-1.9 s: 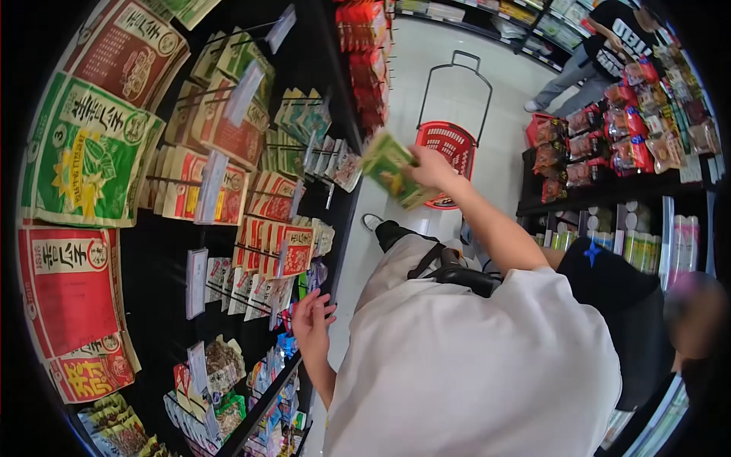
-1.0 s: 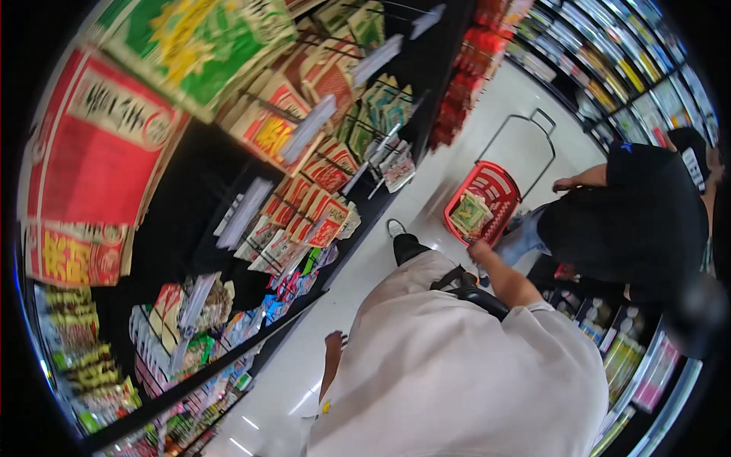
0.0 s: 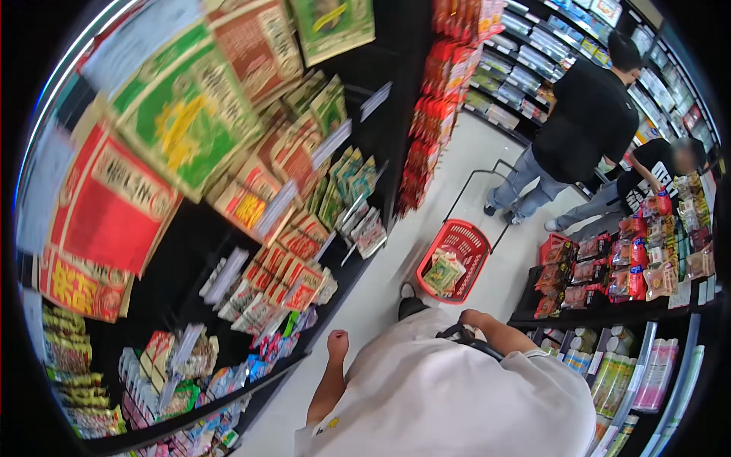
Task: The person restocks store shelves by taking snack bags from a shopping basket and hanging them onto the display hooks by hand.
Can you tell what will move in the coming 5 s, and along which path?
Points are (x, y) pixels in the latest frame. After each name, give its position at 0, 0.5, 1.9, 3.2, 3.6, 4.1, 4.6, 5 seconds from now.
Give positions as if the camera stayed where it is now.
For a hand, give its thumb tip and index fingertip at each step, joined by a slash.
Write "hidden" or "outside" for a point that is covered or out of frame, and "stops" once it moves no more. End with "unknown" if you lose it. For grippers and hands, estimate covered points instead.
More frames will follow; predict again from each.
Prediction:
teal sunflower seed bag: (361, 181) (361, 181) (384, 203) (440, 368) (458, 334) (443, 280) (383, 286) (326, 305)
left hand: (344, 333)/(344, 333) (361, 219)/(339, 211) (381, 200)/(379, 212) (445, 379)/(435, 374) (465, 361)/(436, 354) (420, 305)/(414, 291) (360, 307)/(368, 300) (306, 320)/(324, 316)
right hand: (458, 324)/(461, 324) (477, 282)/(477, 283) (492, 292)/(492, 298) (445, 355)/(443, 351) (473, 322)/(475, 325) (462, 267)/(473, 273) (395, 266)/(418, 271) (342, 299)/(343, 307)

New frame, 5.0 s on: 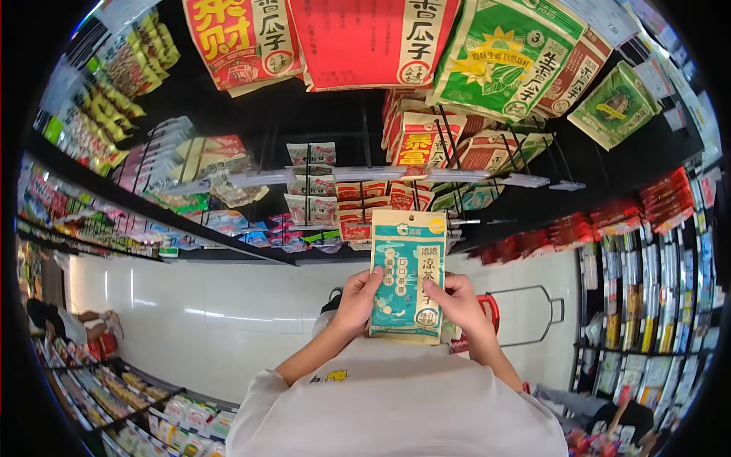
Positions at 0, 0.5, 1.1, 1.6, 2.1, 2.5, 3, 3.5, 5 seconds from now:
teal sunflower seed bag: (408, 275) (378, 278) (397, 267) (455, 302) (476, 247) (483, 230) (480, 228) (485, 222) (486, 210)
left hand: (378, 268)/(393, 279) (355, 264)/(367, 259) (386, 289)/(382, 261) (440, 313)/(433, 298) (457, 265)/(452, 253) (467, 246)/(462, 234) (462, 242)/(458, 228) (469, 236)/(465, 222) (388, 348)/(383, 336)
right hand: (424, 285)/(416, 289) (401, 287)/(390, 298) (414, 294)/(426, 305) (461, 301)/(457, 297) (423, 345)/(441, 340) (418, 341)/(432, 337) (419, 343)/(429, 341) (420, 341)/(430, 339) (441, 318)/(438, 326)

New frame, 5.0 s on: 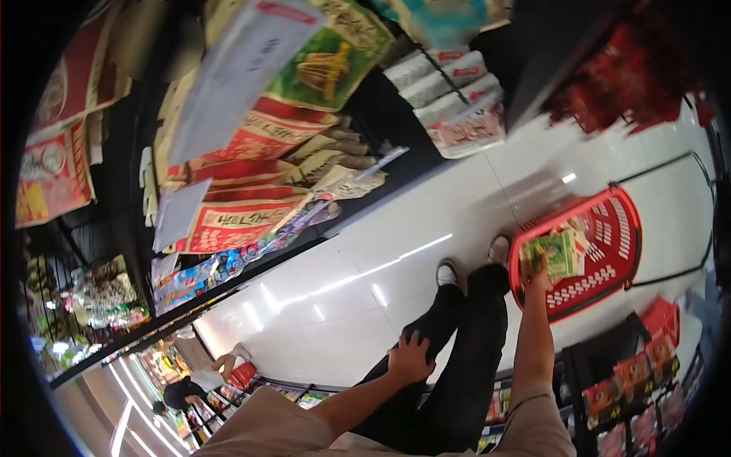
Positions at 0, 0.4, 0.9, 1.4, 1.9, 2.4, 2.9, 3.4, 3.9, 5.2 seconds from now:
green sunflower seed bag with seed picture: (548, 256) (551, 254) (315, 175) (321, 139) (326, 141) (300, 152) (319, 142) (325, 89) (324, 65) (324, 65)
red sunflower seed bag: hidden hidden (547, 268) (547, 268) (547, 268) (547, 268) (547, 268) (547, 268) (558, 257) (312, 218)
left hand: (431, 362)/(424, 341) (428, 364)/(420, 343) (426, 369)/(417, 351) (428, 371)/(418, 352) (432, 372)/(421, 352) (430, 371)/(421, 352) (431, 371)/(421, 352) (431, 371)/(421, 351) (435, 367)/(427, 349) (431, 375)/(422, 357)
right hand: (543, 254)/(544, 263) (549, 272)/(562, 271) (368, 191)/(373, 163) (368, 146)/(378, 113) (377, 140)/(379, 118) (360, 153)/(370, 133) (368, 150)/(384, 123) (371, 95)/(383, 88) (539, 273)/(554, 277) (359, 244)/(365, 237)

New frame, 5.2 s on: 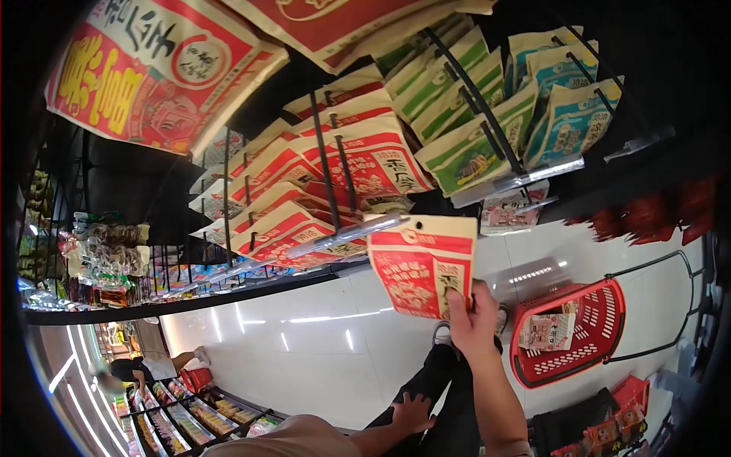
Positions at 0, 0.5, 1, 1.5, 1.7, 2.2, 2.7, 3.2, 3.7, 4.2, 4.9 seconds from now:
red sunflower seed bag: (423, 266) (375, 240) (372, 213) (391, 201) stops
white and clear snack bag: (547, 331) (547, 331) (547, 331) (547, 331) (548, 330) (554, 324) (547, 384) outside (311, 456) (275, 384) (218, 322)
left hand: (434, 418)/(426, 402) (437, 419)/(427, 404) (438, 418)/(429, 401) (440, 414)/(433, 399) (443, 411)/(435, 397) (453, 405)/(445, 390) (406, 423)/(398, 411) (289, 442)/(311, 405) outside/(325, 425) (287, 396)/(298, 377) (233, 339)/(235, 320)
right hand: (452, 295)/(456, 290) (416, 270)/(420, 263) (408, 237)/(418, 231) (536, 346)/(547, 344) (537, 345)/(538, 346) (546, 336)/(545, 337) (540, 401)/(545, 399) outside (352, 444)/(370, 426) (301, 366)/(303, 356) (243, 333)/(247, 320)

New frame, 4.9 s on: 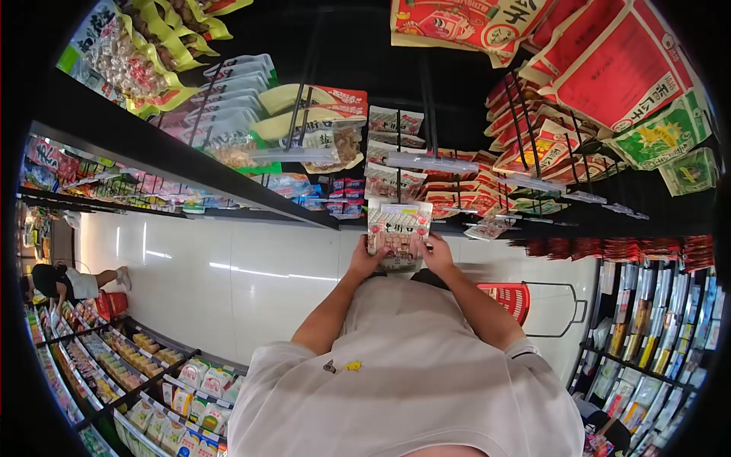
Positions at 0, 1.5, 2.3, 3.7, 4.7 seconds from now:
white and clear snack bag: (399, 233) (389, 224) (391, 216) (393, 209) (393, 209)
left hand: (387, 249)/(374, 236) (381, 236)/(367, 226) (381, 223)/(365, 213) (438, 317)/(428, 303) (467, 315)/(464, 303)
right hand: (418, 243)/(418, 235) (410, 229)/(412, 229) (413, 223)/(421, 219) (476, 346)/(473, 347) (499, 316)/(502, 311)

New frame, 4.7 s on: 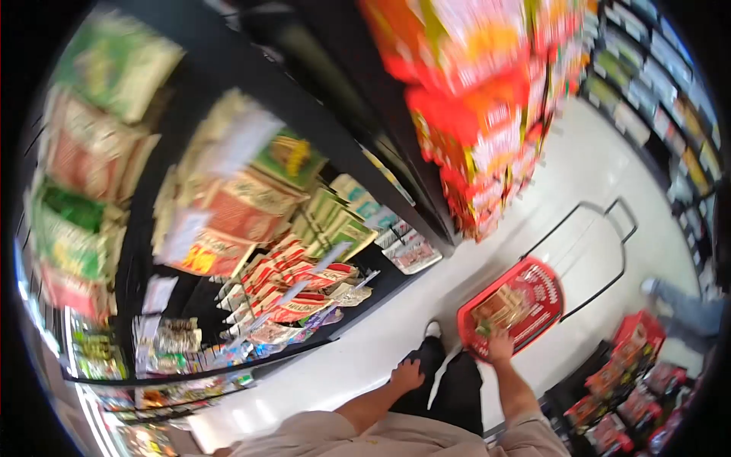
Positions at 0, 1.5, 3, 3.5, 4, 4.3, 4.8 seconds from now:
green seed bag with yellow sunflower: (491, 323) (283, 173) hidden hidden (266, 136) stops
brown sunflower seed bag: (503, 304) (503, 304) (496, 307) (491, 321) (411, 398) (371, 407) (338, 433)
left hand: (422, 374)/(416, 362) (257, 206)/(254, 187) (429, 352)/(423, 334) (432, 374)/(426, 356) (373, 447)/(378, 406) outside/(323, 440) outside/(268, 434)
right hand: (492, 337)/(495, 328) (530, 399)/(530, 398) (513, 305)/(529, 306) (492, 333)/(492, 331) (426, 400)/(426, 405) (352, 418)/(343, 404) outside/(301, 437)

